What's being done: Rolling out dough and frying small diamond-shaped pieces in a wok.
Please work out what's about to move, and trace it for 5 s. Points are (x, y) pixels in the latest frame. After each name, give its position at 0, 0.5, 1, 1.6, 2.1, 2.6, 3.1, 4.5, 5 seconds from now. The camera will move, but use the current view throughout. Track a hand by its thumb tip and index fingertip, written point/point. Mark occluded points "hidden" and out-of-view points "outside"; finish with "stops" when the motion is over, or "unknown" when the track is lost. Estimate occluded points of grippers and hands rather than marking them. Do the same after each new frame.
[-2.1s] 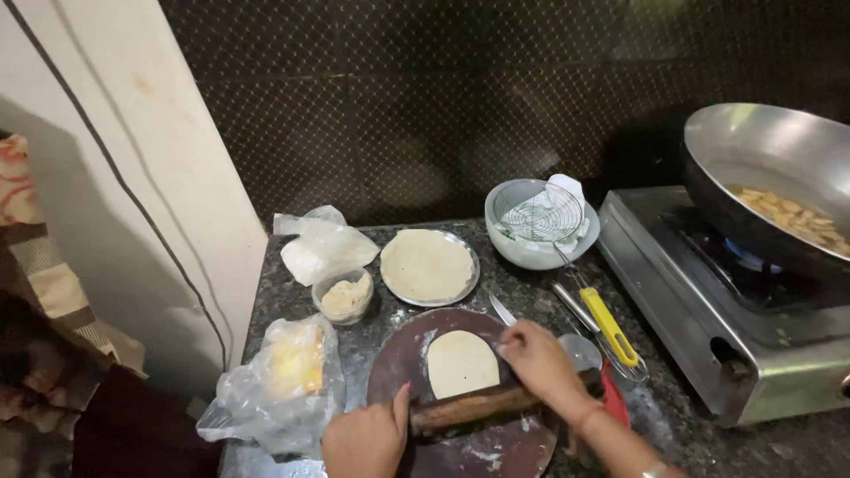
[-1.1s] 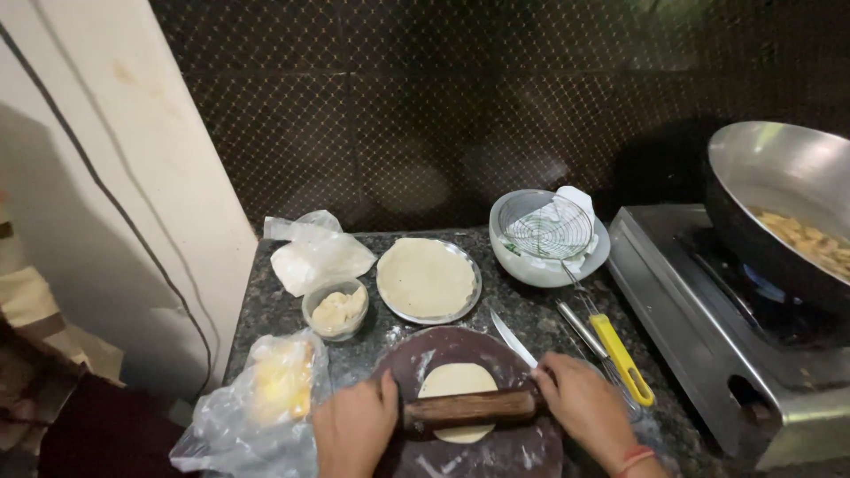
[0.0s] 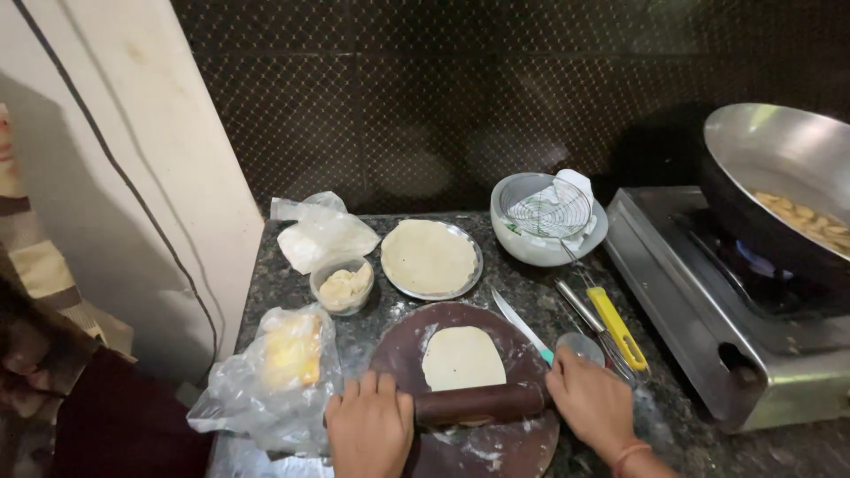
dark wooden rolling pin: (478, 404) (493, 451) (506, 459) (464, 332) (472, 380) (496, 456) (505, 466) (474, 421) (500, 461)
left hand: (400, 391)/(391, 394) (414, 425)/(394, 441) (426, 425)/(409, 440) (401, 284)/(391, 295) (402, 353)/(385, 359) (423, 416)/(400, 448) (427, 422)/(406, 454) (391, 402)/(378, 413) (412, 430)/(392, 469)
right hand: (554, 370)/(563, 369) (472, 348)/(479, 338) (523, 366)/(522, 345) (514, 280)/(522, 279) (534, 338)/(540, 345) (489, 337)/(494, 322) (483, 338)/(487, 320) (545, 380)/(553, 381) (468, 343)/(474, 325)

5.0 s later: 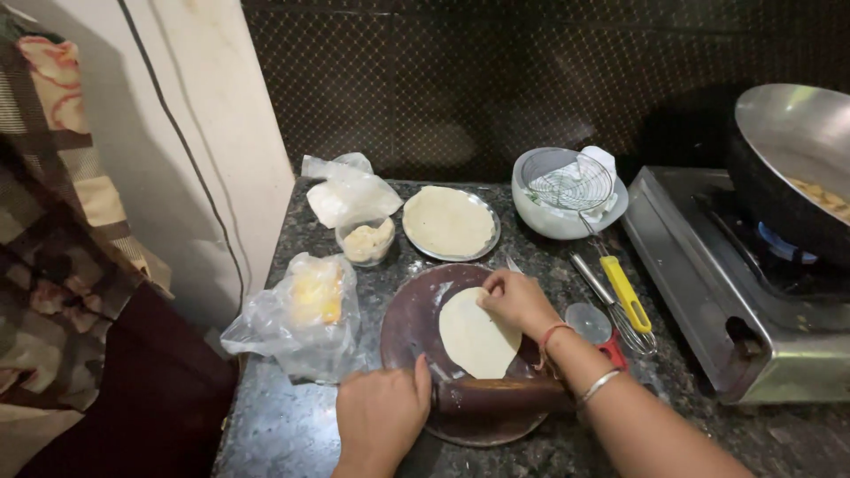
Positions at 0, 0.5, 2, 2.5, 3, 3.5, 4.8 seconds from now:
dark wooden rolling pin: (502, 396) (516, 425) (501, 398) (510, 402) (509, 404) (472, 305) (497, 405)
small flat dough round: (479, 333) (495, 340) (494, 347) (511, 347) (467, 343) (470, 338) (483, 344)
left hand: (425, 361)/(405, 394) (436, 382)/(414, 410) (423, 388)/(407, 417) (428, 372)/(405, 403) (428, 371)/(409, 393) (414, 253)/(402, 268) (413, 375)/(391, 401)
right hand: (481, 300)/(489, 285) (538, 334)/(537, 307) (521, 319)/(522, 306) (524, 308)/(515, 312) (555, 357)/(535, 368) (526, 271)/(533, 274) (507, 304)/(495, 301)

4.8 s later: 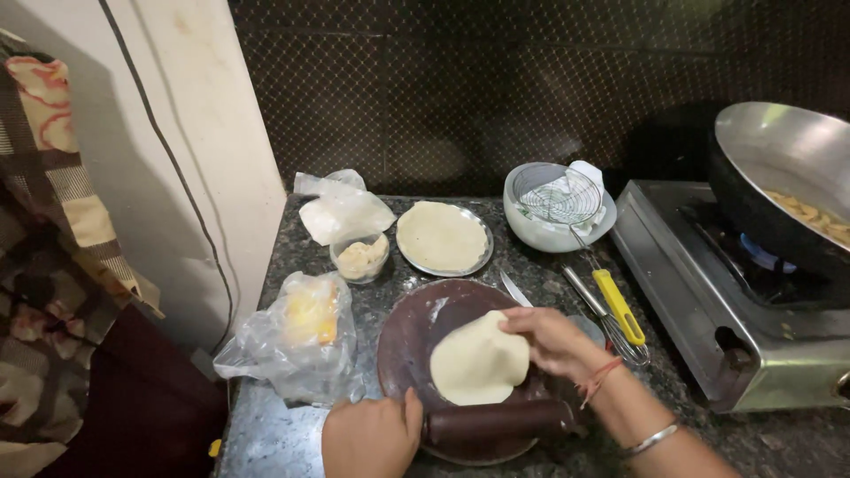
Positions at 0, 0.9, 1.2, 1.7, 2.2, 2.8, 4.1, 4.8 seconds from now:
dark wooden rolling pin: (497, 421) (470, 347) (474, 336) (483, 414) (504, 438) (508, 425) (484, 421) (506, 416)
small flat dough round: (479, 360) (468, 364) (472, 360) (471, 365) (473, 372) (471, 362) (476, 364) (501, 317)
left hand: (412, 394)/(391, 422) (405, 298)/(393, 309) (420, 284)/(409, 285) (412, 395)/(398, 402) (417, 407)/(399, 435) (430, 392)/(409, 418) (406, 414)/(386, 444) (425, 390)/(402, 419)
right hand: (501, 319)/(490, 316) (529, 309)/(532, 305) (527, 295)/(530, 291) (545, 374)/(548, 362) (479, 345)/(477, 337) (545, 355)/(529, 365) (501, 328)/(501, 318) (492, 279)/(483, 271)

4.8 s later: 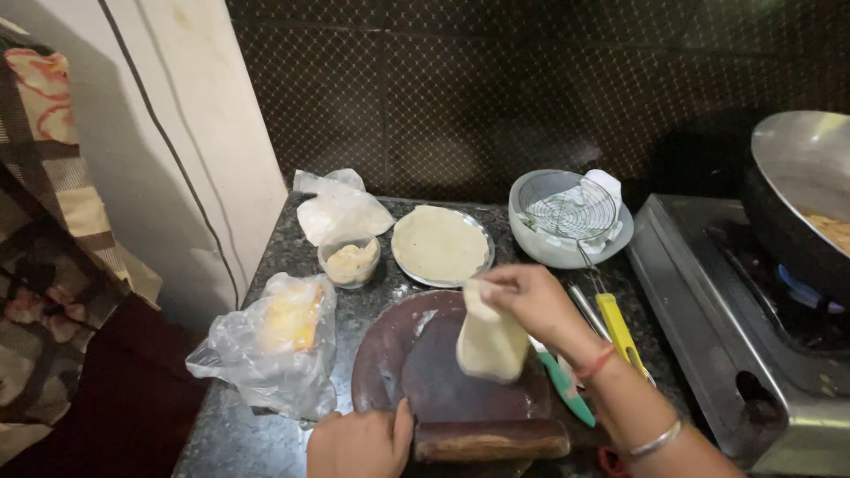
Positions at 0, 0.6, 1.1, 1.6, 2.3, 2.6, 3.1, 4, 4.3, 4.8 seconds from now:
dark wooden rolling pin: (490, 439) (456, 383) (457, 394) (468, 410) (467, 424) (473, 427) (471, 424) (467, 417) stops
small flat dough round: (490, 335) (452, 374) (453, 373) (448, 371) (445, 376) (447, 378) (448, 381) (446, 328) (451, 325) (452, 333)
left hand: (406, 405)/(381, 432) (376, 353)/(358, 380) (384, 367)/(370, 370) (397, 375)/(372, 409) (396, 380)/(371, 409) stops
right hand: (486, 293)/(478, 283) (520, 344)/(523, 340) (523, 356)/(527, 346) (460, 355)/(474, 340) (464, 357)/(473, 353) (471, 363)/(476, 343) (474, 361)/(470, 340) (465, 346)/(460, 336) (432, 361)/(428, 355) (466, 307)/(477, 290)

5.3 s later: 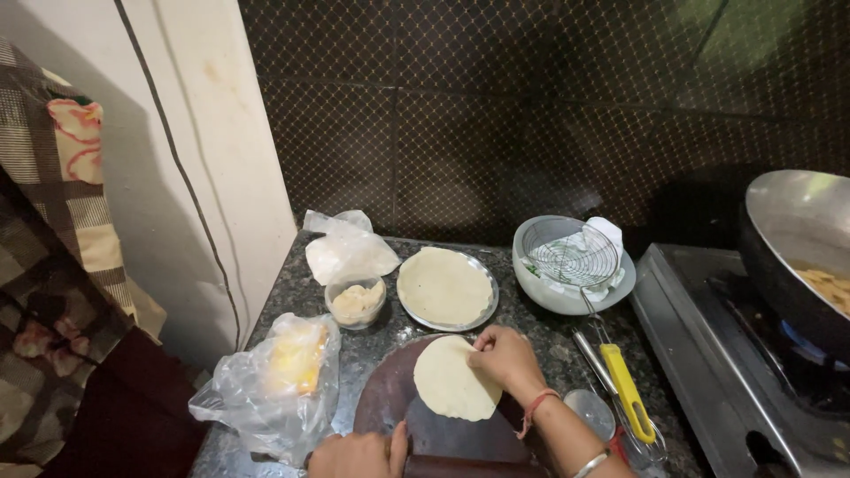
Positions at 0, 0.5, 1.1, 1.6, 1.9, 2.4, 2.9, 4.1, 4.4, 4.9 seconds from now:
dark wooden rolling pin: (478, 469) (478, 468) (448, 402) (444, 365) (451, 412) (465, 411) hidden hidden hidden hidden
small flat dough round: (458, 377) (511, 350) (444, 396) (448, 398) (442, 394) (442, 383) stops
left hand: (402, 430)/(377, 455) (403, 426)/(378, 453) (370, 371)/(355, 401) (378, 323)/(367, 322) (371, 387)/(366, 370) (366, 282)/(353, 275) (328, 233)/(296, 227) (368, 251)/(349, 243) (321, 229)/(319, 233) (328, 218)/(332, 221)
right hand: (471, 361)/(480, 351) (505, 341)/(514, 300) (507, 355)/(515, 348) (498, 317)/(504, 312) (515, 370)/(524, 366) (488, 363)/(490, 345) (412, 284)/(409, 274) (363, 210)/(363, 202) (384, 235)/(383, 235) (363, 260)/(359, 263)

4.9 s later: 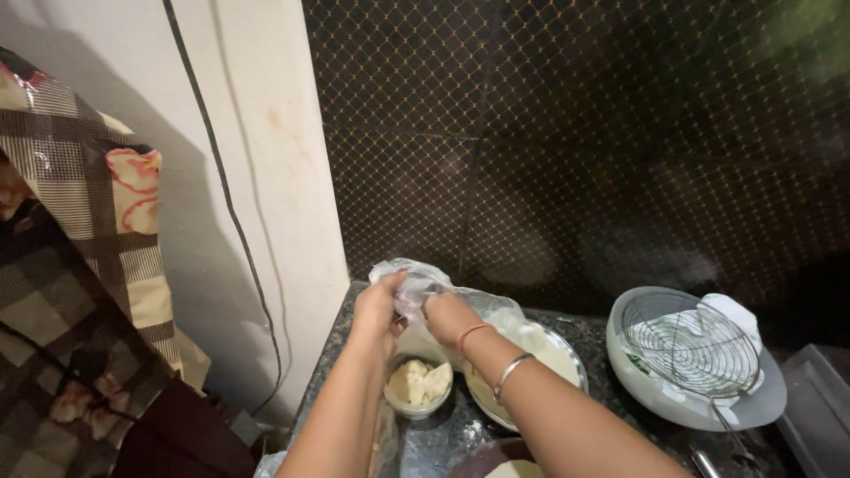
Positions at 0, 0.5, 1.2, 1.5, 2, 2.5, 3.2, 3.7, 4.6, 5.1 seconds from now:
small flat dough round: (515, 471) (515, 471) (515, 471) (515, 471) (515, 471) (515, 471) outside (521, 476) (558, 448) outside
clear plastic bag of white flour: (425, 319) (429, 317) (452, 310) stops
left hand: (401, 274)/(405, 276) (396, 287)/(392, 301) outside outside outside outside outside outside outside outside
right hand: (435, 319)/(429, 321) (444, 293)/(434, 284) (560, 466)/(546, 453) (571, 463)/(562, 454) outside outside outside/(543, 454) outside outside/(594, 443) outside/(570, 464)

